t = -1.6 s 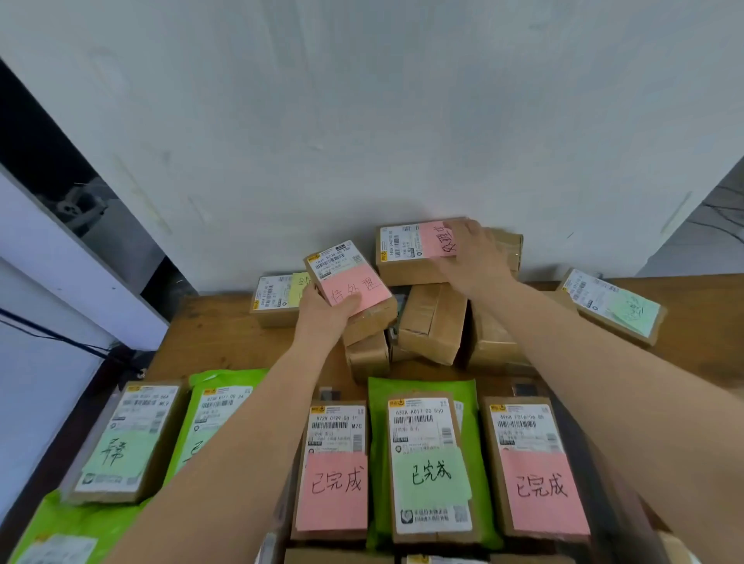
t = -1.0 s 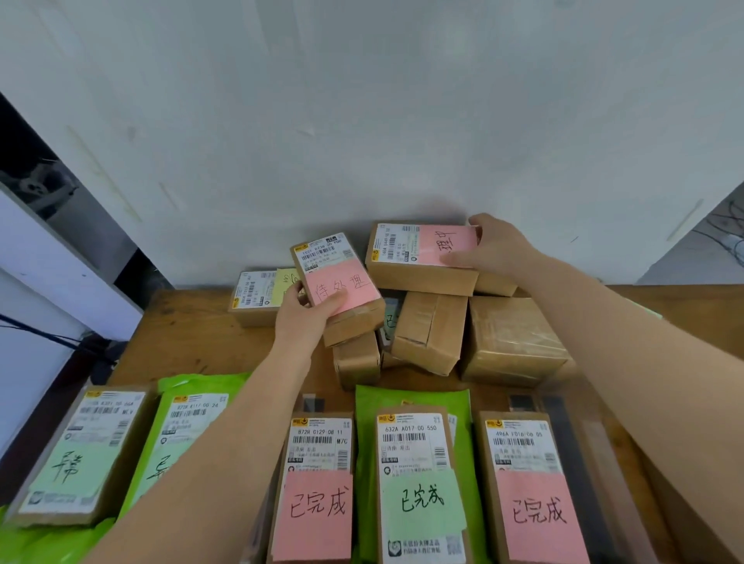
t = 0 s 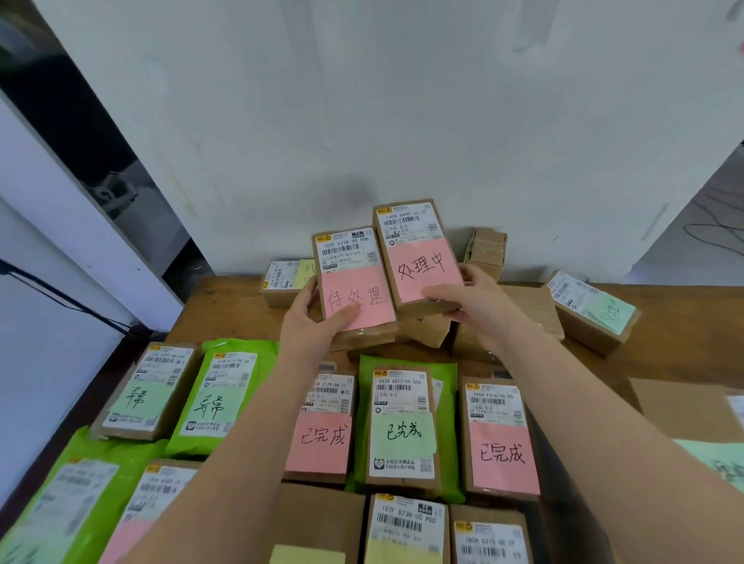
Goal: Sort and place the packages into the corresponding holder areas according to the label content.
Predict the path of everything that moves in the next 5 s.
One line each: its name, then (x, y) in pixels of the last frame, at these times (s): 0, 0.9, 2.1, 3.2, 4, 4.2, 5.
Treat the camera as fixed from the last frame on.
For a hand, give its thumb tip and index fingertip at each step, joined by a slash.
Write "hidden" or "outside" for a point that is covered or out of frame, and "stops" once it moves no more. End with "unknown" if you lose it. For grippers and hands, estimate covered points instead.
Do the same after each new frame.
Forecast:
cardboard box with pink 待处理 note: (355, 285) (419, 563) outside (559, 415) (517, 398) (525, 403) outside
cardboard box with pink 处理中 note: (417, 256) outside outside (648, 411) (591, 424) (588, 425) (584, 425)
left hand: (358, 306)/(319, 275) outside/(348, 512) outside (592, 470)/(516, 403) (541, 441)/(477, 388) (552, 444)/(486, 390) outside
right hand: (421, 291)/(439, 267) outside outside (699, 452)/(701, 432) (612, 473)/(593, 427) (605, 464)/(585, 432) outside

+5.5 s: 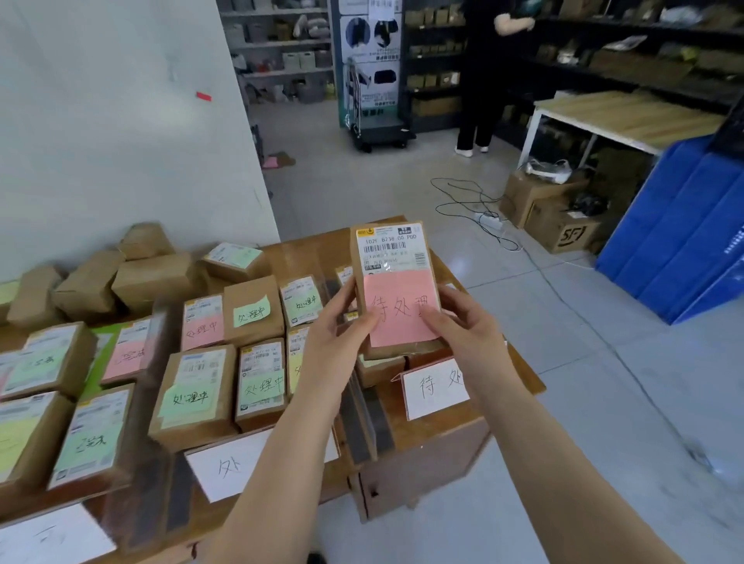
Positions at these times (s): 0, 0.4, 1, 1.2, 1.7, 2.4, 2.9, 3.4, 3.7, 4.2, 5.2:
cardboard box with pink 待处理 note: (396, 288) (435, 276) (439, 270) (432, 271) (412, 285) (405, 291) (420, 273) (420, 273) (420, 273) (420, 273) hidden
large cardboard box with green 异常 note: (159, 283) (159, 283) (159, 283) (159, 283) (159, 283) (159, 283) (159, 283) (159, 283) (159, 283) (159, 283) (148, 253)
left hand: (377, 302)/(353, 268) (429, 273)/(414, 247) (435, 249)/(425, 232) (435, 248)/(426, 235) (422, 257)/(412, 250) (399, 255)/(388, 246) (297, 267)/(274, 247) (118, 341)/(81, 300) (85, 331)/(56, 293) (96, 282)/(82, 258) (113, 252)/(83, 238)
right hand: (420, 302)/(427, 279) (472, 270)/(476, 256) (468, 249)/(467, 237) (465, 246)/(462, 237) (444, 254)/(440, 249) (422, 250)/(415, 235) (329, 264)/(314, 246) (187, 320)/(164, 278) (150, 302)/(135, 263) (145, 264)/(152, 251) (158, 240)/(168, 230)

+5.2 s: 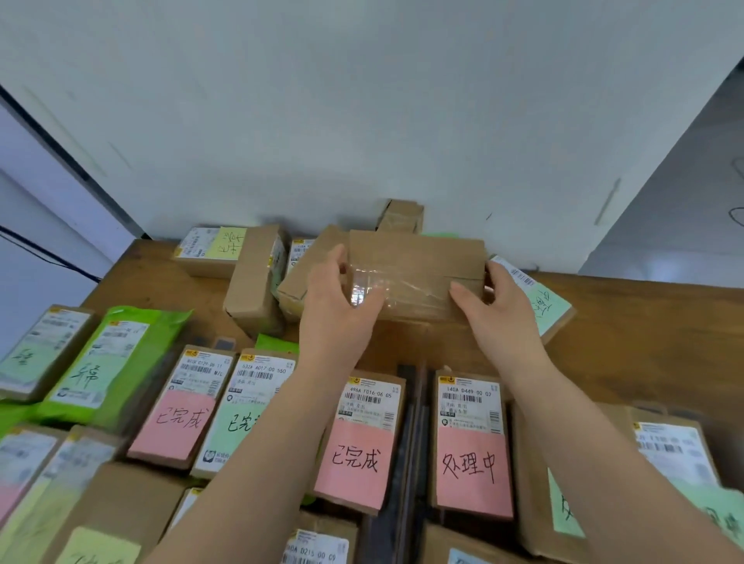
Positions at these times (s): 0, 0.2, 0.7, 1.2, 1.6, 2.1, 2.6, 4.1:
large cardboard box with green 异常 note: (416, 277) (405, 282) (260, 526) outside hidden hidden hidden outside
left hand: (380, 281)/(340, 237) (355, 287)/(317, 241) outside unknown
right hand: (453, 277)/(466, 251) (444, 316)/(483, 251) outside unknown

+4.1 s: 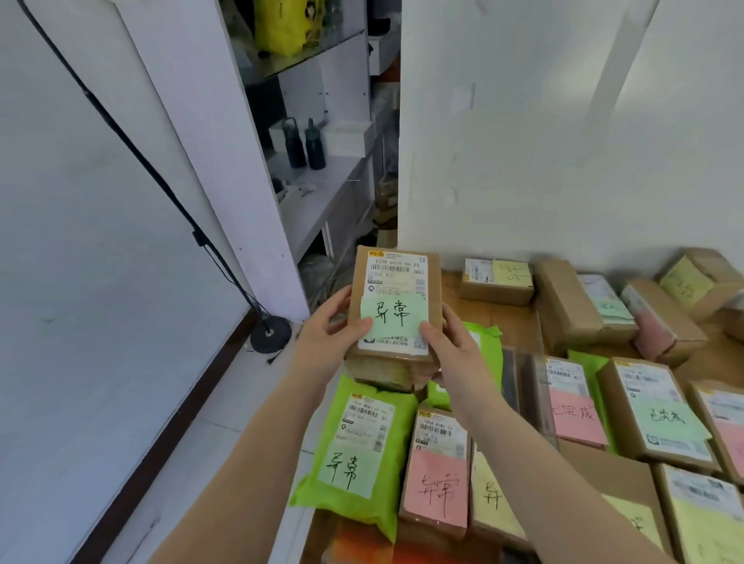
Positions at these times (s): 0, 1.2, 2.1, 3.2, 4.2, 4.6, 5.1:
large cardboard box with green 异常 note: (395, 312) (406, 281) stops
small cardboard box with yellow 异常 note: (498, 280) (498, 280) (488, 295) (460, 294) (455, 292) stops
left hand: (371, 319)/(360, 284) (401, 271)/(395, 255) (468, 283)/(475, 270) (395, 293)/(388, 279) (517, 302)/(527, 242) (602, 365)/(605, 301) (701, 380)/(684, 321)
right hand: (419, 323)/(426, 295) (428, 273)/(443, 268) (479, 292)/(503, 283) (451, 290)/(476, 295) (599, 346)/(614, 287) (706, 410)/(725, 339) outside

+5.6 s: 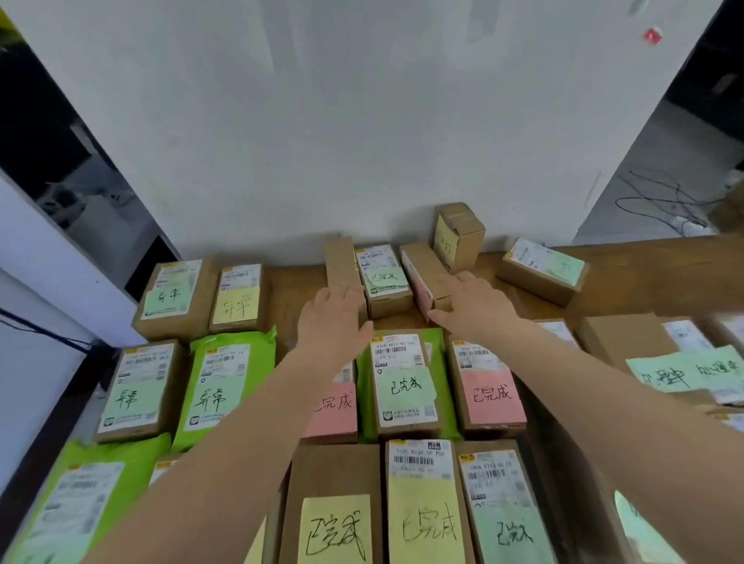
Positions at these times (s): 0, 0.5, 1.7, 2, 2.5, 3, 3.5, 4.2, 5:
taped cardboard box with green 待处理 note: (343, 270) (341, 265) (359, 453) (345, 535) outside hidden hidden outside outside
taped cardboard box with pink 待处理 note: (427, 279) (422, 273) (529, 386) (536, 453) (545, 533) outside hidden outside outside
left hand: (370, 314)/(360, 279) (365, 294)/(346, 258) outside/(279, 465) outside/(247, 540) outside unknown
right hand: (427, 307)/(441, 278) (420, 285)/(434, 259) (582, 468)/(563, 413) outside/(578, 482) outside unknown

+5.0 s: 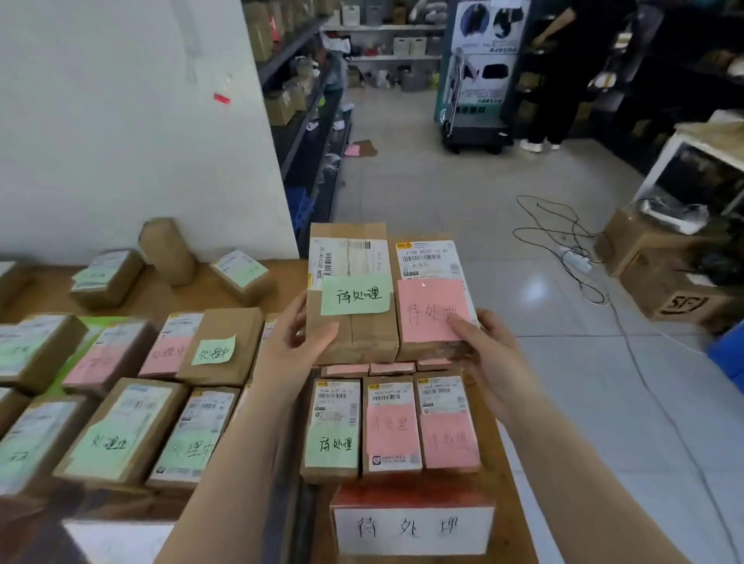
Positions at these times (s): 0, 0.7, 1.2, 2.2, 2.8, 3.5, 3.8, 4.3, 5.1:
taped cardboard box with green 待处理 note: (351, 293) (350, 250) (349, 275) (348, 282) stops
taped cardboard box with pink 待处理 note: (432, 297) (405, 256) (393, 281) (399, 276) (399, 276) (399, 276) (399, 276) (399, 276) hidden
left hand: (338, 320)/(319, 285) (344, 263)/(331, 245) (342, 282)/(335, 275) (271, 280)/(245, 241) (15, 388)/outside outside outside outside (104, 283)/(96, 280)
right hand: (447, 318)/(450, 310) (407, 255)/(413, 257) (393, 280)/(399, 280) (322, 266)/(318, 229) (129, 356)/(124, 293) outside outside (65, 273)/(95, 244) (140, 254)/(170, 248)

